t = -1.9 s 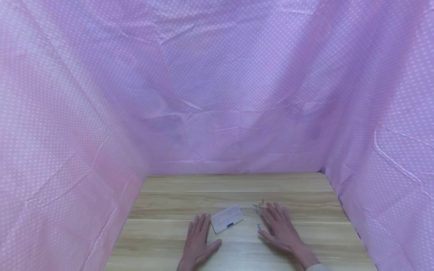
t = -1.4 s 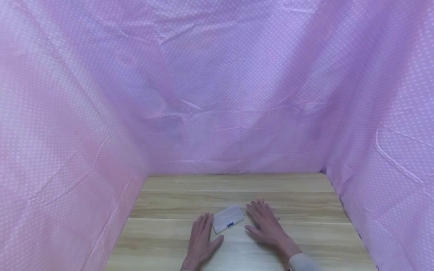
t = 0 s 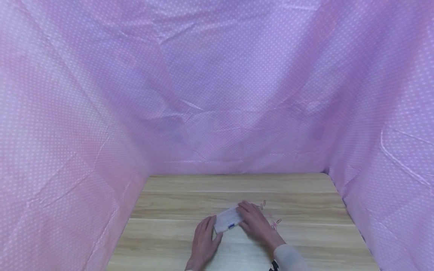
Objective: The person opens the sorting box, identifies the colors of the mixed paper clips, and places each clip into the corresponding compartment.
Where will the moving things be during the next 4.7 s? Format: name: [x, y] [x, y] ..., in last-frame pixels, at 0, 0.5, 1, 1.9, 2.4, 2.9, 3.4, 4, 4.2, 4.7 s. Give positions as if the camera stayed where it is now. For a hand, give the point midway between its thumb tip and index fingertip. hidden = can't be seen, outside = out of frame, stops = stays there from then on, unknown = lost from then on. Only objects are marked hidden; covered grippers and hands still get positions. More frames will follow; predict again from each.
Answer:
right hand: [237, 218] [240, 221] [242, 224] [232, 229] [232, 227] [233, 227] [234, 227] [233, 227] [233, 227] [234, 231]

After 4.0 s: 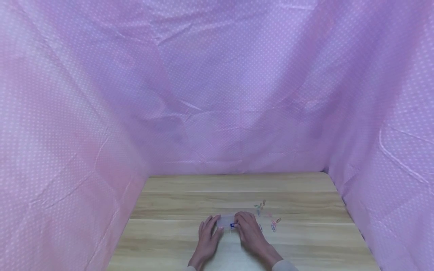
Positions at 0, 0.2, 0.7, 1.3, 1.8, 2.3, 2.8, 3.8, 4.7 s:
right hand: [233, 227] [233, 227] [234, 231] [234, 239] [239, 234] [244, 230] [244, 229] [247, 225] [246, 213]

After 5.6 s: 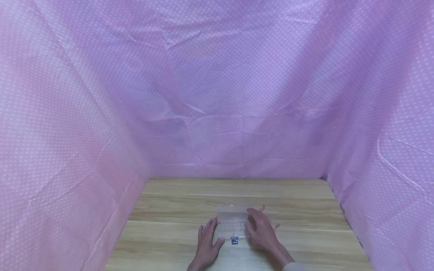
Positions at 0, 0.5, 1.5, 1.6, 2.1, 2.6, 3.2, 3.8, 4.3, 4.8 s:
right hand: [245, 219] [245, 226] [244, 228] [244, 228] [244, 228] [259, 228] [278, 229] [278, 228] [278, 230] [278, 232]

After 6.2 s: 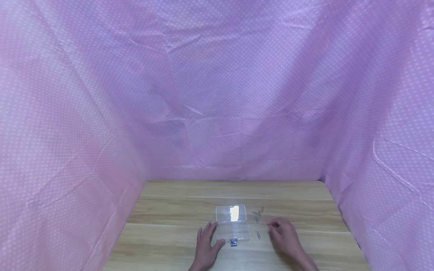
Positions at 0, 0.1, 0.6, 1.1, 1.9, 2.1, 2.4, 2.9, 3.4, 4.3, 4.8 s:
red paper clip: [268, 225] [265, 224] [253, 223] [246, 222] [244, 223] [244, 224] [244, 225] stops
right hand: [269, 229] [266, 228] [253, 228] [246, 226] [243, 224] [243, 224] [243, 223] [257, 213] [263, 209] stops

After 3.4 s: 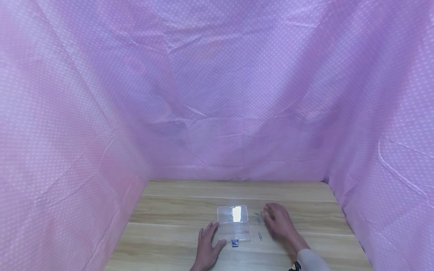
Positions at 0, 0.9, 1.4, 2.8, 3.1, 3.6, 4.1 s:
red paper clip: hidden [264, 209] [264, 208] [265, 214] [261, 215] [253, 220] [247, 223]
right hand: [265, 212] [263, 211] [262, 212] [264, 218] [261, 220] [252, 225] [245, 227]

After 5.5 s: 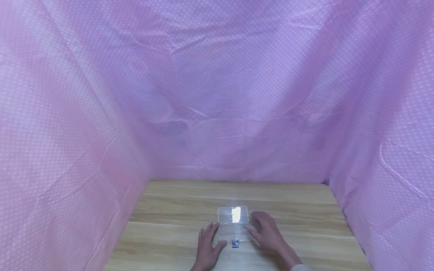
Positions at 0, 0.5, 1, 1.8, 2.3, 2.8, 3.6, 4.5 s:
right hand: [248, 224] [259, 219] [262, 216] [261, 217] [260, 216] [262, 216] [263, 218] [269, 222]

